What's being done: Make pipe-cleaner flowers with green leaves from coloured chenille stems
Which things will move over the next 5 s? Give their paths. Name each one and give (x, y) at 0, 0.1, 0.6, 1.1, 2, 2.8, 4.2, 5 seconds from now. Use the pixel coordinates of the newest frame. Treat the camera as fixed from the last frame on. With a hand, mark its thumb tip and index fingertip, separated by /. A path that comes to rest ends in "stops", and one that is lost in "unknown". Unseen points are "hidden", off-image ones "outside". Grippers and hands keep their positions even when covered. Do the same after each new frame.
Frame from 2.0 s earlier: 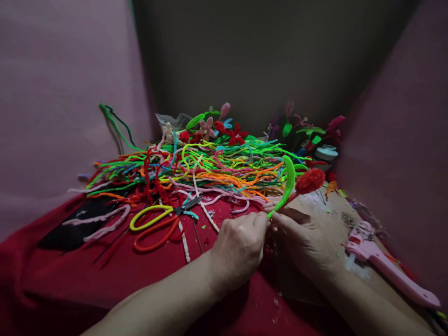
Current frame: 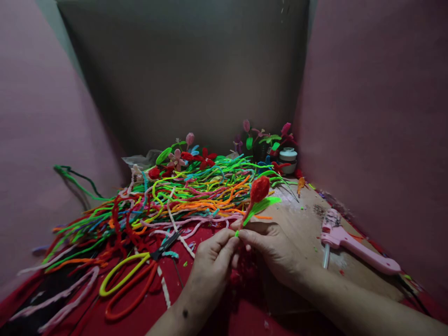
left hand: (243, 238)/(244, 254) (245, 236)/(245, 251) (244, 239)/(246, 257) (232, 248)/(241, 251) (241, 244)/(243, 264) (239, 250)/(248, 251) (242, 243)/(245, 255) (240, 242)/(241, 258)

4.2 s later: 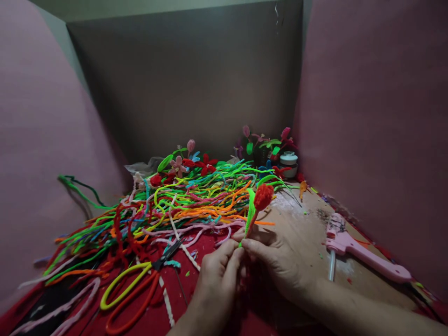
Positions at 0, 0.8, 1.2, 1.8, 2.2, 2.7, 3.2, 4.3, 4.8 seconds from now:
left hand: (246, 250)/(249, 263) (243, 249)/(245, 267) (245, 248)/(245, 265) (244, 255)/(251, 257) (242, 254)/(250, 266) (248, 253)/(247, 272) (250, 259)/(251, 280) (248, 253)/(247, 273) (246, 258)/(252, 272)
right hand: (245, 244)/(235, 241) (239, 248)/(230, 244) (243, 247)/(237, 270) (244, 241)/(231, 241) (240, 247)/(229, 242) (244, 249)/(229, 242) (243, 252)/(232, 247) (242, 249)/(230, 239) (242, 247)/(232, 241)

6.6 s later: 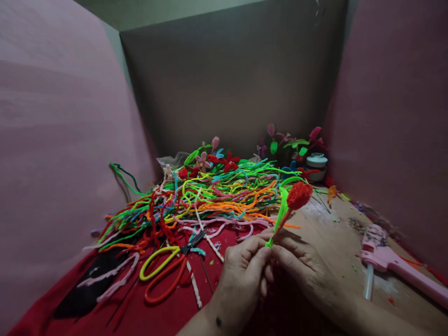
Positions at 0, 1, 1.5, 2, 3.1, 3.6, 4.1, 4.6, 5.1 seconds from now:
left hand: (270, 246)/(275, 265) (270, 255)/(276, 260) (271, 242)/(271, 261) (271, 246)/(275, 261) (275, 245)/(281, 256) (269, 241)/(275, 252) (272, 241)/(273, 256) (273, 241)/(275, 257) (271, 245)/(277, 256)
right hand: (271, 244)/(256, 237) (273, 240)/(264, 237) (270, 242)/(264, 250) unknown

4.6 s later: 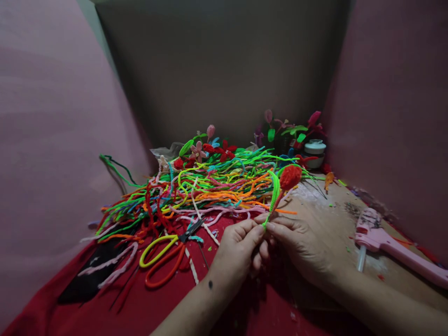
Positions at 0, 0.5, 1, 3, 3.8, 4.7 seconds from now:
red pipe-cleaner tulip with green leaf: (279, 194) (283, 194) (294, 163) (279, 182) stops
left hand: (267, 227)/(270, 242) (266, 231)/(272, 241) (276, 201)/(280, 216) (263, 207)/(263, 216) (265, 208)/(265, 219) (266, 207)/(268, 213)
right hand: (267, 223)/(256, 226) (266, 222)/(256, 225) (274, 199)/(273, 209) (264, 207)/(257, 207) (266, 204)/(255, 199) (266, 204)/(260, 202)

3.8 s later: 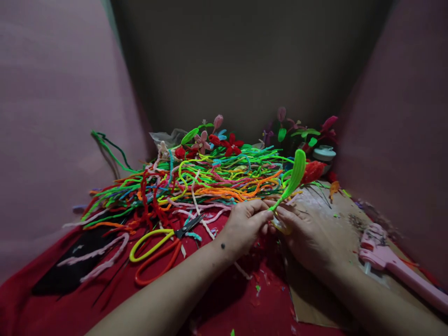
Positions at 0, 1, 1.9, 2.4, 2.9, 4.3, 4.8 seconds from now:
red pipe-cleaner tulip with green leaf: (295, 183) (293, 186) (296, 184) (298, 188) (302, 189) (297, 189) (297, 188)
left hand: (275, 213)/(273, 225) (276, 212)/(277, 218) (276, 213)/(278, 219) (273, 219)/(278, 219) (273, 212)/(273, 219) (267, 218)/(267, 218) (271, 217)/(270, 217)

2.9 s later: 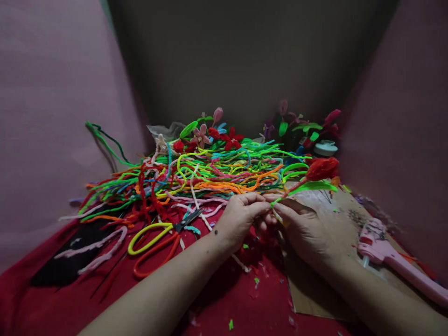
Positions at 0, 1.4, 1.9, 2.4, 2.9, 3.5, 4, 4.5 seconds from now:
right hand: (274, 204)/(266, 199) (273, 206)/(266, 199) (275, 206)/(267, 199) (276, 202)/(268, 194) (272, 206)/(263, 200) (273, 207)/(269, 215) (272, 206)/(266, 212) (273, 203)/(262, 195)

